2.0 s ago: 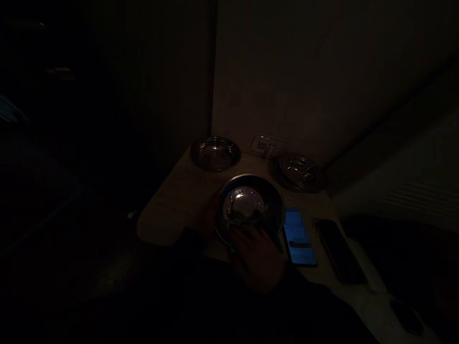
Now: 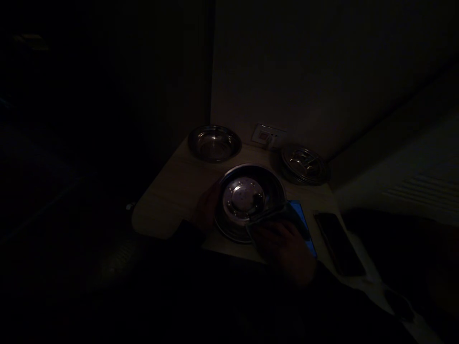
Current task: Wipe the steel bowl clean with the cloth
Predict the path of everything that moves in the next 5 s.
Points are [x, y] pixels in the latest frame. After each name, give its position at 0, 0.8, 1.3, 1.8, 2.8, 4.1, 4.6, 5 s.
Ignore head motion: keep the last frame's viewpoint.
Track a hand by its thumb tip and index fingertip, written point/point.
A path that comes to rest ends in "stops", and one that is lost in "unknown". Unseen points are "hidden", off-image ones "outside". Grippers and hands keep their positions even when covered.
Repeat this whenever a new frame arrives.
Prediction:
left hand: [220, 182]/[230, 177] [219, 182]/[230, 177] [218, 183]/[228, 177] [214, 183]/[224, 175] [215, 179]/[225, 178] [211, 181]/[224, 188] [214, 180]/[226, 184] [216, 183]/[230, 179]
right hand: [259, 241]/[247, 234] [251, 241]/[241, 234] [249, 241]/[239, 234] [218, 228]/[212, 214] [233, 235]/[225, 224] [220, 231]/[215, 215] [237, 238]/[228, 226] [258, 244]/[242, 233]

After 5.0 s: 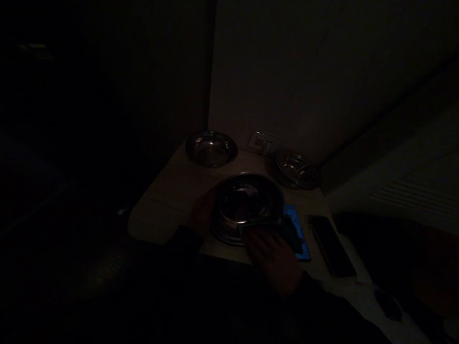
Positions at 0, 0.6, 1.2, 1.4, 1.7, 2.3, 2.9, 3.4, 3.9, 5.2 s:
right hand: [254, 248]/[239, 237] [238, 247]/[227, 236] [227, 241]/[220, 224] [224, 238]/[217, 221] [239, 244]/[231, 228] [237, 238]/[230, 224] [240, 238]/[234, 225] [238, 239]/[231, 225] [234, 239]/[227, 224] [226, 240]/[219, 229]

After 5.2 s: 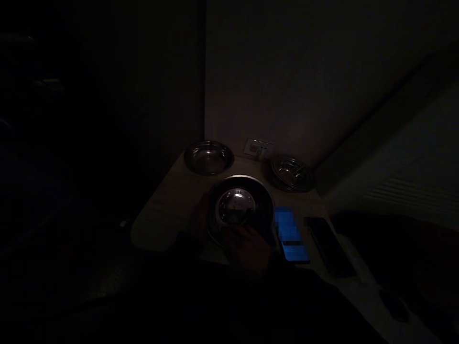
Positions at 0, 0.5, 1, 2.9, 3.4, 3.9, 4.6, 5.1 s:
right hand: [225, 246]/[217, 235] [239, 247]/[229, 240] [221, 246]/[215, 231] [225, 246]/[218, 231] [212, 243]/[208, 225] [237, 246]/[228, 236] [229, 247]/[227, 233] [224, 244]/[220, 231]

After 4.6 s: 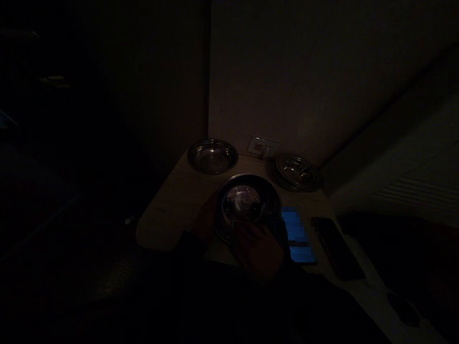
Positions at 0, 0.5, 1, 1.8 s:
right hand: [234, 246]/[231, 232] [229, 244]/[225, 230] [223, 236]/[219, 220] [226, 235]/[223, 219]

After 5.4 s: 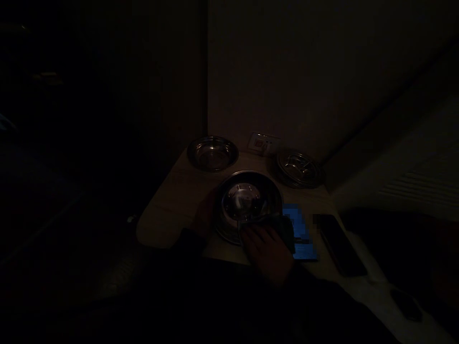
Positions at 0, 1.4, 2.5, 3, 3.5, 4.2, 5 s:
right hand: [249, 244]/[238, 232] [239, 243]/[229, 235] [234, 241]/[227, 237] [237, 243]/[228, 236] [240, 242]/[229, 233] [256, 241]/[253, 224] [267, 245]/[253, 235]

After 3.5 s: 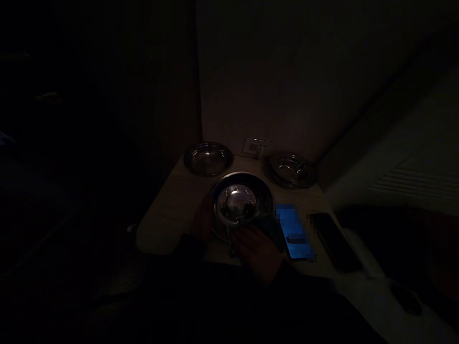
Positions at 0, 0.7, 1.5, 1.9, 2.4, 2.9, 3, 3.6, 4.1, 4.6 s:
right hand: [238, 245]/[226, 236] [253, 243]/[249, 226] [263, 246]/[249, 236] [239, 247]/[236, 230] [229, 246]/[224, 230] [245, 250]/[239, 236] [238, 250]/[232, 236] [229, 249]/[224, 231] [232, 251]/[228, 233] [235, 254]/[231, 234]

